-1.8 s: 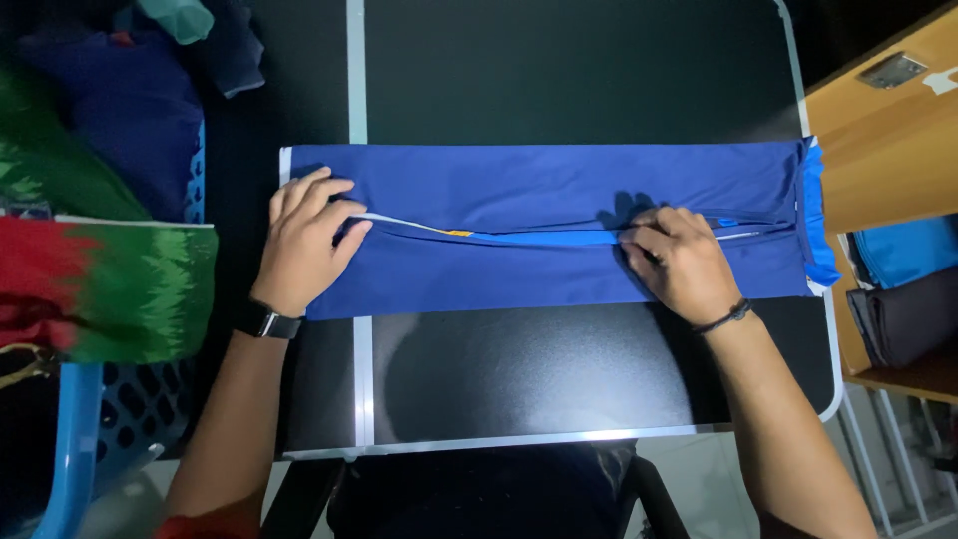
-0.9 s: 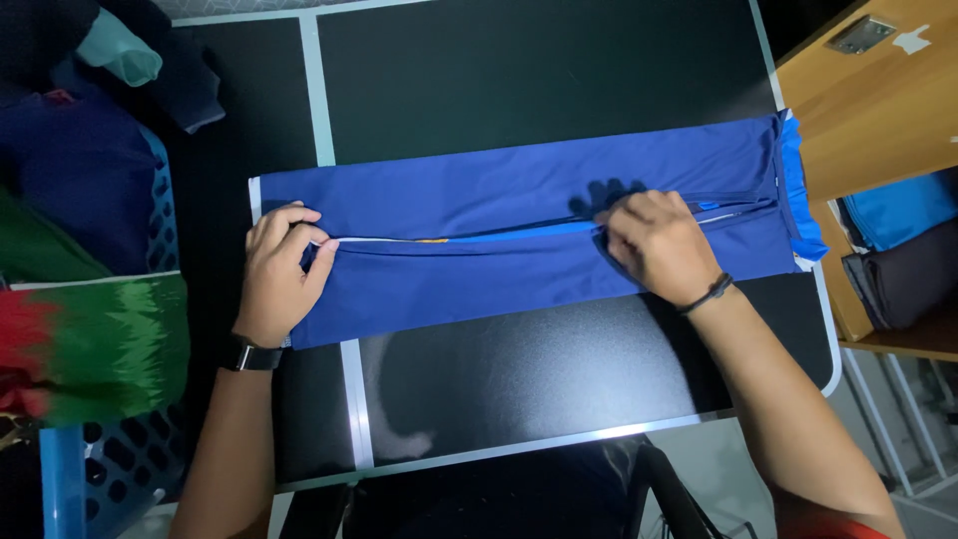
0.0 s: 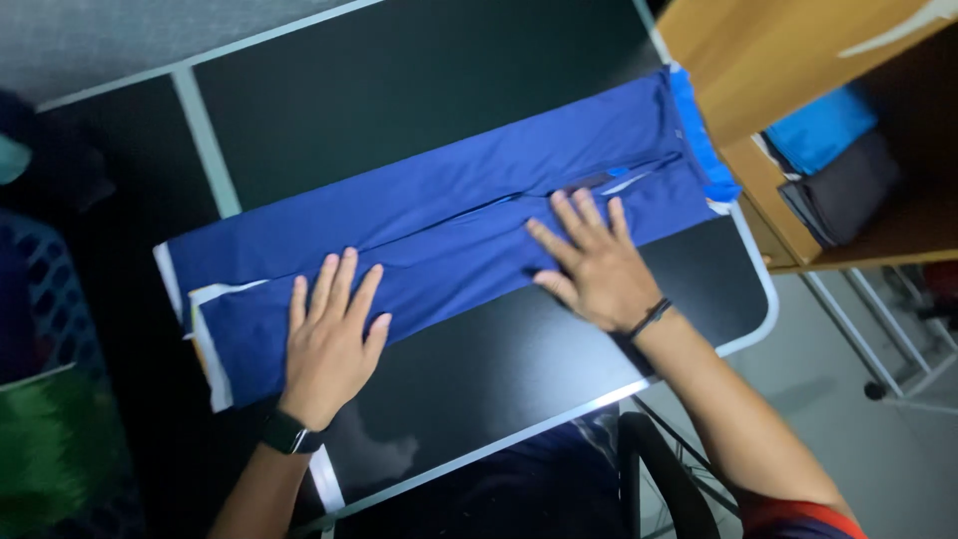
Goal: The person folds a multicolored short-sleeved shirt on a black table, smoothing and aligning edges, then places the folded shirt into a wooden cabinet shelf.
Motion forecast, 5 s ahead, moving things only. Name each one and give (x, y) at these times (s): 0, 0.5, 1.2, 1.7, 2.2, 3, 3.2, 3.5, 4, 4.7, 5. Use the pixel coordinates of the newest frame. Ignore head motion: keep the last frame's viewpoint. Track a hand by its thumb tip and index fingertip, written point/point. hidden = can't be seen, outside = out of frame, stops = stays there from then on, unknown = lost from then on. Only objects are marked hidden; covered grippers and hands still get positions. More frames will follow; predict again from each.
navy blue shirt with colored trim: (446, 234) (459, 227) (470, 227) (464, 227) (458, 226) (444, 229) (445, 229) (448, 227) (440, 229) (433, 237) (431, 231)
left hand: (384, 318)/(377, 268) (423, 253)/(419, 224) (475, 216)/(459, 207) (449, 231)/(423, 224) (283, 283)/(260, 285) (387, 308)/(374, 287) (377, 329)/(367, 280) (354, 346)/(330, 284) (224, 324)/(220, 309) (202, 292)/(177, 302) (196, 293)/(181, 305)
right hand: (537, 275)/(532, 224) (675, 178)/(678, 141) (675, 158)/(675, 144) (634, 184)/(642, 158) (633, 183)/(639, 155) (420, 321)/(407, 264) (456, 293)/(445, 235) (563, 232)/(567, 176) (596, 207)/(616, 149) (214, 256)/(202, 252) (197, 276)/(194, 263)

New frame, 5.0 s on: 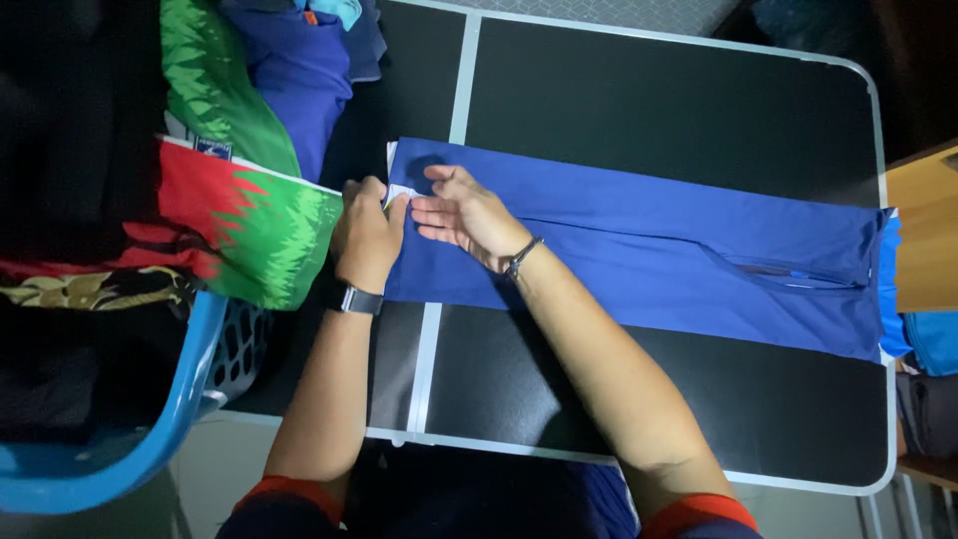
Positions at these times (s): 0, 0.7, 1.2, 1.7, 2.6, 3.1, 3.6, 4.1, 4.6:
navy blue shirt with colored trim: (629, 247) (621, 244) (627, 246) (675, 257) (681, 258) (678, 256) (681, 255) (720, 260) (738, 263)
left hand: (403, 197)/(383, 200) (400, 184)/(378, 167) (403, 172)/(406, 154) (542, 226)/(531, 181) (517, 260)/(497, 271) (504, 164)/(500, 161) (522, 144)/(509, 145) (527, 155)/(519, 154) (529, 161)/(522, 158)
right hand: (436, 184)/(425, 173) (430, 193)/(420, 183) (435, 194)/(428, 191) (497, 210)/(492, 207) (513, 209)/(510, 207) (503, 229)/(500, 197) (526, 230)/(521, 192) (634, 245)/(631, 212) (776, 254)/(785, 203)

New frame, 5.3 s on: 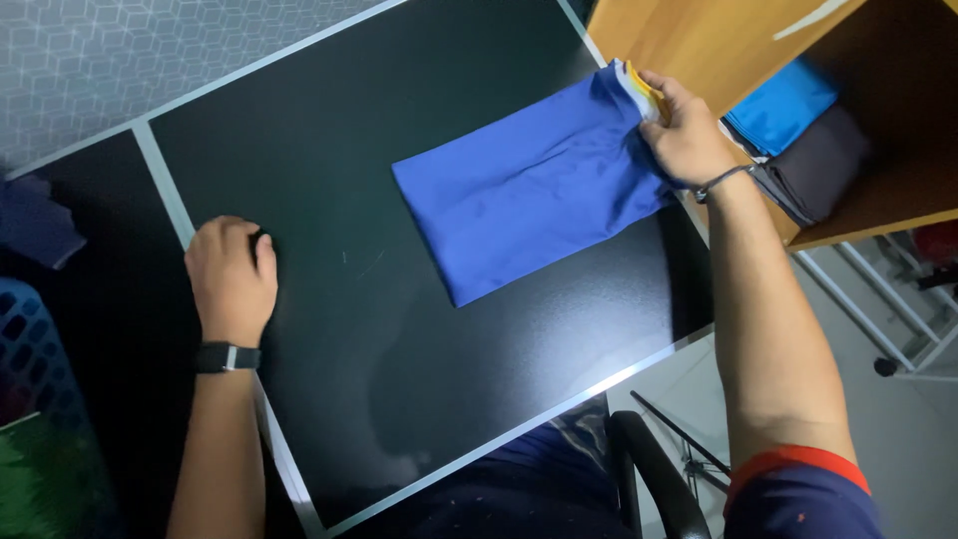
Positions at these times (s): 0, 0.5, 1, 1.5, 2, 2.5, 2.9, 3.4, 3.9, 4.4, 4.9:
navy blue shirt with colored trim: (536, 180) (539, 183) (508, 191) (467, 206) (465, 206) (462, 205) (465, 208) (464, 210) (476, 208) (452, 249) (464, 251)
left hand: (268, 241)/(259, 234) (482, 299)/(441, 300) (412, 293)/(395, 306) (368, 301)/(345, 302) (363, 296)/(346, 300) (353, 303)/(341, 309) (355, 303)/(345, 314) (369, 259)/(354, 262) (346, 193)/(344, 178) (468, 383)/(444, 378) (360, 189)/(340, 173)
right hand: (644, 123)/(638, 76) (655, 126)/(636, 77) (619, 160)/(601, 108) (575, 218)/(569, 173) (583, 196)/(570, 187) (588, 201)/(573, 198) (592, 192)/(581, 188) (546, 224)/(548, 213) (546, 248)/(558, 229) (484, 207)/(473, 160) (480, 342)/(481, 279)

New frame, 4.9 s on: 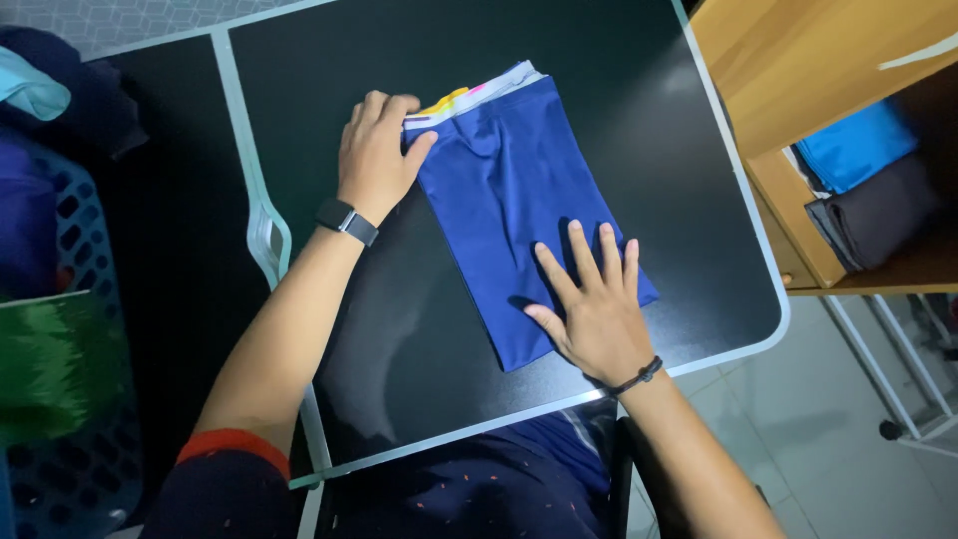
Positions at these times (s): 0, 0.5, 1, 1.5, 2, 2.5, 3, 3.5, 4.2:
left hand: (429, 134)/(413, 113) (415, 117)/(424, 109) (545, 142)/(560, 101) (550, 148)/(563, 104) (521, 249)/(515, 174) (462, 196)/(493, 134) (526, 198)/(554, 158) (552, 181)/(571, 147) (559, 114)/(585, 70)
right hand: (525, 309)/(538, 247) (520, 322)/(542, 248) (509, 338)/(524, 267) (519, 336)/(537, 270) (531, 326)/(581, 256) (532, 332)/(587, 258) (530, 338)/(587, 260) (533, 347)/(574, 271) (527, 358)/(547, 295)

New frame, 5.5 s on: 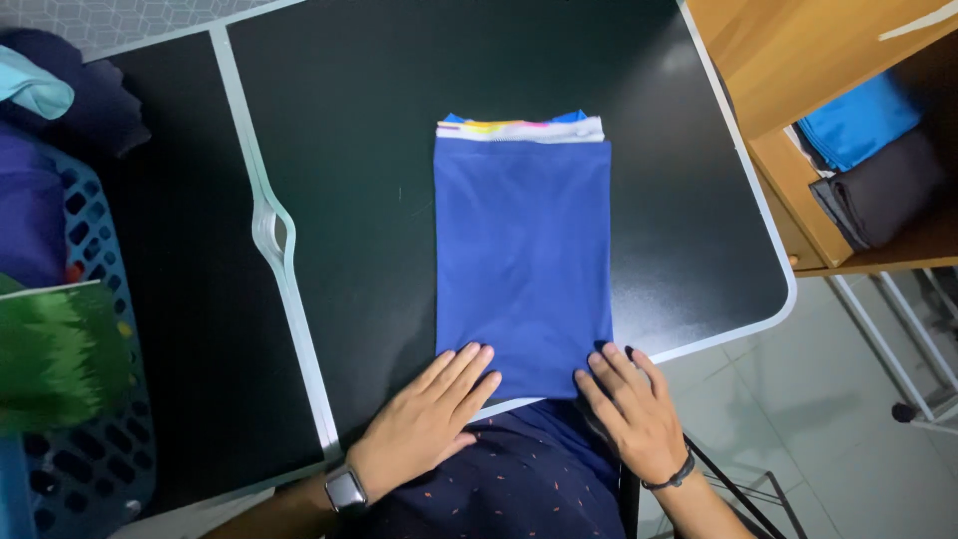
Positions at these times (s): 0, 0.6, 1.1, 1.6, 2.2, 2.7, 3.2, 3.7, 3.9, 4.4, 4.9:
navy blue shirt with colored trim: (524, 258) (515, 305) (519, 258) (520, 246) (517, 242) (521, 240) (518, 241) (517, 244) (518, 242) (519, 243) (524, 267)
left hand: (476, 437)/(500, 372) (439, 411)/(437, 405) (445, 206)/(448, 201) (449, 180)/(442, 178) (488, 195)/(491, 177) (545, 254)/(558, 214) (500, 251)/(479, 172) (498, 253)/(476, 173) (495, 249)/(475, 174) (497, 251)/(474, 176) (473, 297)/(458, 230)
right hand: (604, 396)/(581, 372) (610, 430)/(597, 411) (610, 211)/(599, 211) (597, 187)/(595, 194) (572, 205)/(575, 177) (504, 252)/(522, 194) (519, 248)/(549, 191) (508, 268)/(544, 196) (488, 289)/(507, 224) (533, 257)/(566, 207) (517, 233)/(540, 199)

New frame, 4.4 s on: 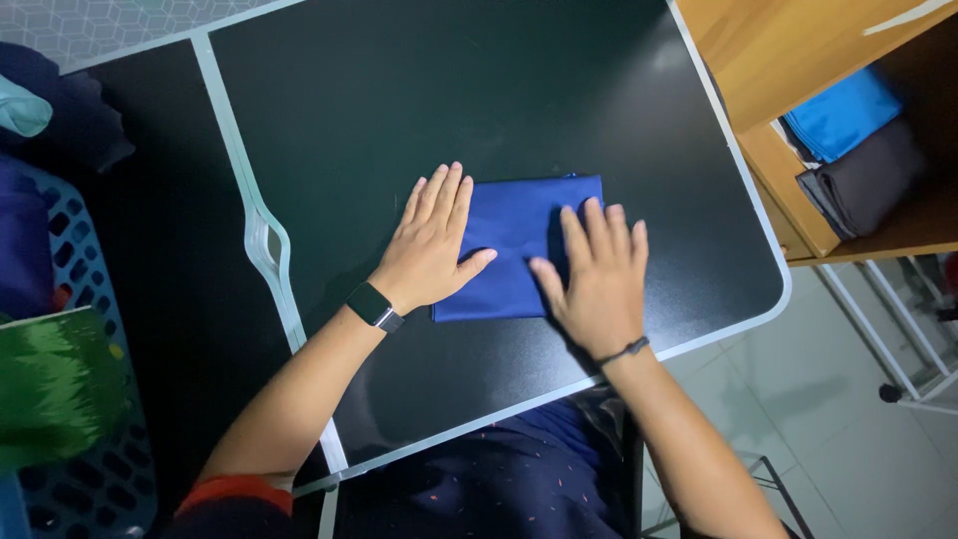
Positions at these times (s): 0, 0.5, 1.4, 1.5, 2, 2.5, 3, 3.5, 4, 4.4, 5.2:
navy blue shirt with colored trim: (516, 247) (522, 272) (519, 320) (520, 319) (573, 327) (632, 342) (685, 359) (879, 350) (931, 203) (930, 153) (869, 162)
left hand: (494, 256)/(468, 181) (473, 305)/(456, 238) (485, 302)/(450, 295) (487, 301)/(455, 304) (544, 287)/(533, 270) (633, 306)/(635, 261) (688, 308)/(698, 256) (868, 278)/(882, 225) (832, 209)/(837, 188) (830, 206)/(828, 184) (816, 210)/(804, 192)
right hand: (531, 262)/(563, 210) (514, 237)/(535, 202) (590, 371)/(589, 337) (592, 382)/(591, 351) (650, 370)/(656, 374) (673, 353)/(638, 352) (702, 374)/(685, 367) (890, 384)/(896, 363) (948, 212)/outside (954, 157)/outside (908, 180)/(935, 178)

